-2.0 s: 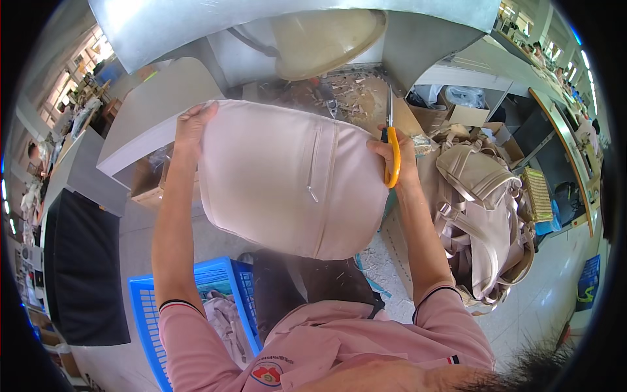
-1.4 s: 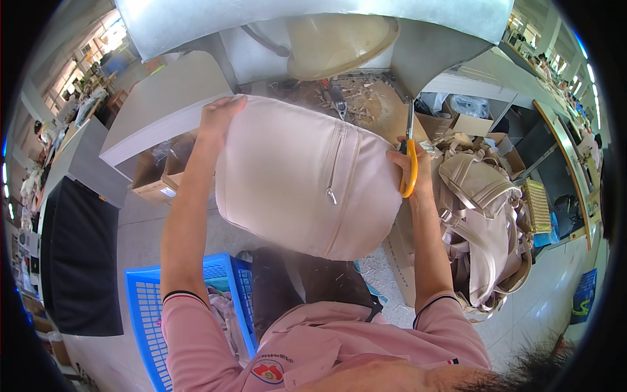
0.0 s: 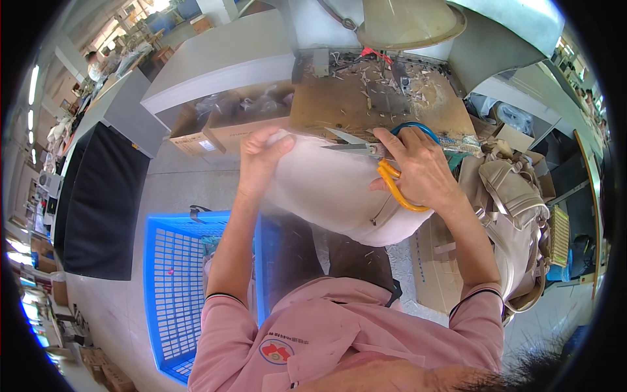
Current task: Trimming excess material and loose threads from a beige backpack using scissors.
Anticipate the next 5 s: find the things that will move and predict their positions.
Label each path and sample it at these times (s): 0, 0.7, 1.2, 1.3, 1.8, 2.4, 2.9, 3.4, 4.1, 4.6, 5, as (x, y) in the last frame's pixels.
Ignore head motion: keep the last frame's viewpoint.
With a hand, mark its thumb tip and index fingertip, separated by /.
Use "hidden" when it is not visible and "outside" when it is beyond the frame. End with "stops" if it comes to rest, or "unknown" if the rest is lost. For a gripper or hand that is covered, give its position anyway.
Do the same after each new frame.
scissors with yellow and blue handles: (382, 154) (371, 155) (360, 149) (359, 149) (359, 151) (355, 148) (353, 149) (358, 148) (362, 150) (362, 149) (403, 148)
left hand: (290, 140)/(288, 131) (293, 148)/(291, 137) (298, 150)/(295, 134) (298, 151)/(296, 134) (300, 149)/(300, 134) (306, 149)/(306, 133) (313, 153)/(313, 137) (323, 155)/(321, 139) (331, 153)/(325, 138) (328, 154)/(327, 142) (310, 166)/(309, 151)
right hand: (376, 181)/(384, 131) (366, 177)/(376, 145) (359, 176)/(367, 134) (359, 174)/(365, 134) (358, 173)/(368, 140) (355, 170)/(365, 135) (355, 172)/(366, 138) (359, 169)/(369, 138) (358, 170)/(375, 143) (365, 169)/(375, 138) (387, 175)/(394, 136)

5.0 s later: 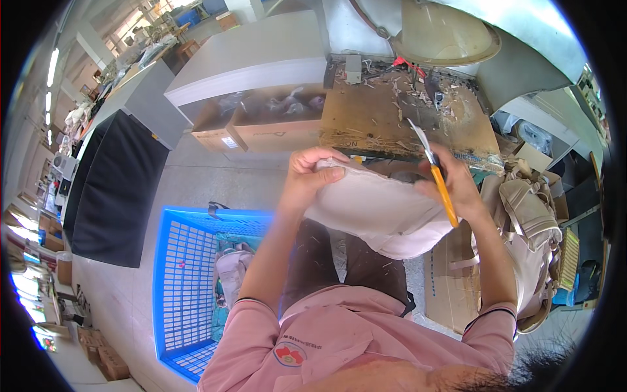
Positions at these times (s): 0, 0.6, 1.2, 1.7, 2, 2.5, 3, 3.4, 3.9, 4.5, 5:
scissors with yellow and blue handles: (434, 165) (403, 242) (333, 296) (457, 183) (474, 177) (476, 175) (479, 190) (408, 255) (326, 297) (320, 301) (404, 263)
beige backpack with zip pocket: (378, 206) (356, 218) (358, 246) (374, 183) (390, 177) (394, 179) (401, 184) (362, 205) (354, 237) (354, 245) (361, 230)
left hand: (342, 176)/(342, 160) (310, 192)/(309, 172) (284, 208)/(274, 211) (336, 153)/(337, 139) (379, 124)/(377, 118) (386, 123)/(379, 116) (401, 132)/(395, 125) (323, 181)/(322, 164) (280, 226)/(277, 209) (278, 234)/(277, 218) (314, 227)/(315, 211)
right hand: (416, 190)/(426, 151) (400, 246)/(406, 222) (348, 289)/(333, 277) (434, 197)/(442, 175) (456, 189)/(463, 172) (458, 187)/(463, 171) (462, 202)/(466, 186) (407, 257)/(407, 233) (335, 298)/(325, 279) (330, 303)/(319, 283) (397, 265)/(402, 238)

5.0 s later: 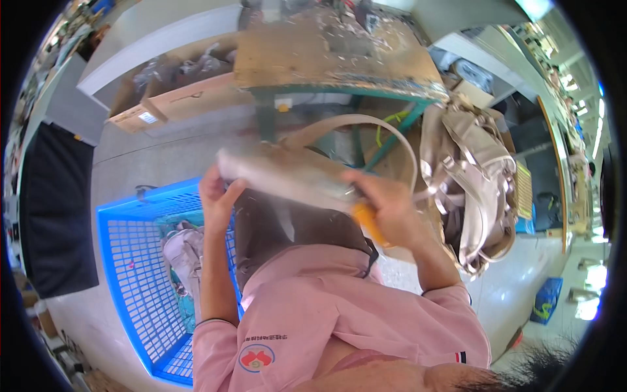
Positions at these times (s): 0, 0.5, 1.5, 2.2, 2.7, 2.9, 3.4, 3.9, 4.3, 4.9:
scissors with yellow and blue handles: (359, 203) (410, 74) (412, 95) (566, 204) (491, 198) (477, 197) (461, 215) (400, 202) (329, 188) (220, 192)
beige backpack with zip pocket: (299, 176) (313, 103) (322, 112) (455, 173) (478, 188) stops
beige backpack with shoulder straps: (184, 257) (184, 257) (184, 257) (184, 257) (184, 257) (184, 257) (184, 257) (181, 263) (152, 269) (138, 223)
left hand: (244, 182)/(241, 163) (292, 36)/(282, 36) (305, 45)/(291, 41) (439, 145)/(441, 104) (245, 208)/(236, 195) (203, 283)/(196, 280) (240, 278)/(238, 280) (239, 257)/(238, 261) (128, 281)/(129, 272) unknown
right hand: (350, 207)/(350, 175) (392, 90)/(390, 73) (394, 103)/(393, 89) (541, 208)/(554, 180) unknown

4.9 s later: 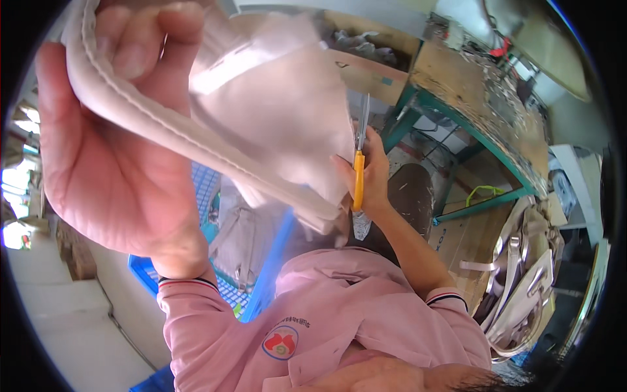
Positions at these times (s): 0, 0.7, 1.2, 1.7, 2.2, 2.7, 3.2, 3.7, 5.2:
scissors with yellow and blue handles: (360, 153) (454, 195) (460, 240) (454, 254) (450, 253) (451, 254) (479, 247) (462, 215) (453, 180)
beige backpack with shoulder straps: (279, 122) (399, 183) (390, 193) (356, 182) (350, 185) (352, 188) (369, 192) (382, 197) (393, 203)
left hand: (31, 127)/outside (379, 91)/(382, 49) (351, 82)/(357, 77) (332, 80)/(338, 75) (325, 84)/(329, 77) (322, 85)/(326, 83) (341, 94)/(344, 88) (365, 113)/(367, 100) (379, 130)/(383, 116)
right hand: (330, 161)/(358, 124) (432, 221)/(428, 183) (444, 250)/(447, 232) (434, 269)/(457, 240) (433, 263)/(452, 241) (434, 265)/(454, 241) (455, 260)/(477, 234) (440, 240)/(467, 198) (427, 206)/(455, 166)

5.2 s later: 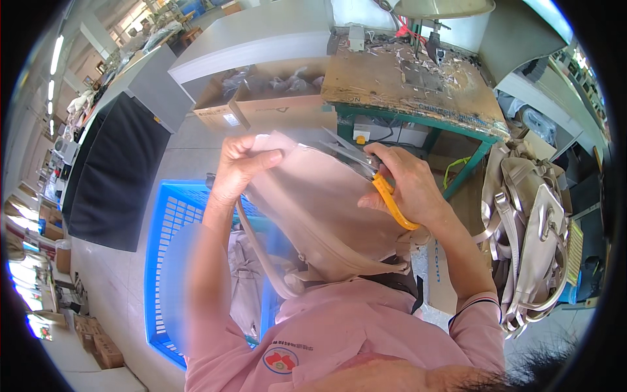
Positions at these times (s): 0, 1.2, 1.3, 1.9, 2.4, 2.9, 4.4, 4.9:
scissors with yellow and blue handles: (376, 171) (373, 157) (374, 157) (400, 156) (403, 160) (410, 152) (416, 133) (413, 142)
beige backpack with shoulder straps: (328, 216) (329, 214) (330, 215) (343, 213) (344, 214) (345, 211) (374, 171) (370, 171)
left hand: (282, 157)/(284, 145) (315, 156)/(310, 144) (315, 157)/(310, 143) (338, 159)/(327, 112) (349, 161)/(342, 110) (360, 160)/(354, 106) (370, 114)/(371, 104) (368, 118)/(367, 107)
right hand: (361, 205)/(373, 157) (358, 184)/(375, 145) (361, 186)/(377, 148) (398, 182)/(401, 144) (391, 186)/(398, 145) (406, 182)/(406, 135) (404, 162)/(416, 115) (400, 163)/(411, 129)

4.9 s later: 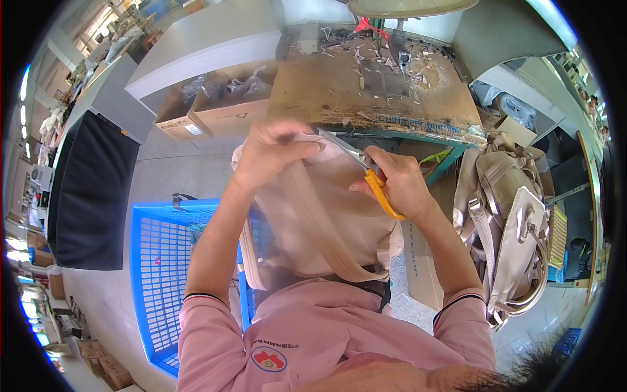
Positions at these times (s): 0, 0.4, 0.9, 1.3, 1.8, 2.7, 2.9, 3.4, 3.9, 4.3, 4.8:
scissors with yellow and blue handles: (369, 168) (387, 174) (405, 147) (413, 132) (413, 162) (394, 221) (429, 187) (414, 138) (400, 153) (393, 151) (396, 162)
beige backpack with shoulder straps: (318, 211) (318, 201) (323, 166) (333, 144) (332, 155) (292, 155) (275, 180) (313, 196) (306, 201) (304, 207) (304, 211)
left hand: (314, 150)/(313, 137) (322, 128)/(319, 116) (339, 85)/(329, 73) (363, 65)/(355, 55) (383, 90)/(382, 74) (204, 152)/(208, 143) (212, 153)/(216, 141) (275, 172)/(281, 159) (284, 181)/(284, 165) (282, 192)/(285, 176) (279, 195)/(280, 177)
right hand: (355, 192)/(368, 153) (361, 188)/(370, 164) (377, 162)/(383, 144) (389, 136)/(386, 130) (393, 167)/(389, 157) (373, 214)/(374, 189) (402, 201)/(412, 173) (415, 181)/(409, 112) (400, 177)/(401, 139) (399, 187)/(390, 135) (400, 182)/(395, 154)

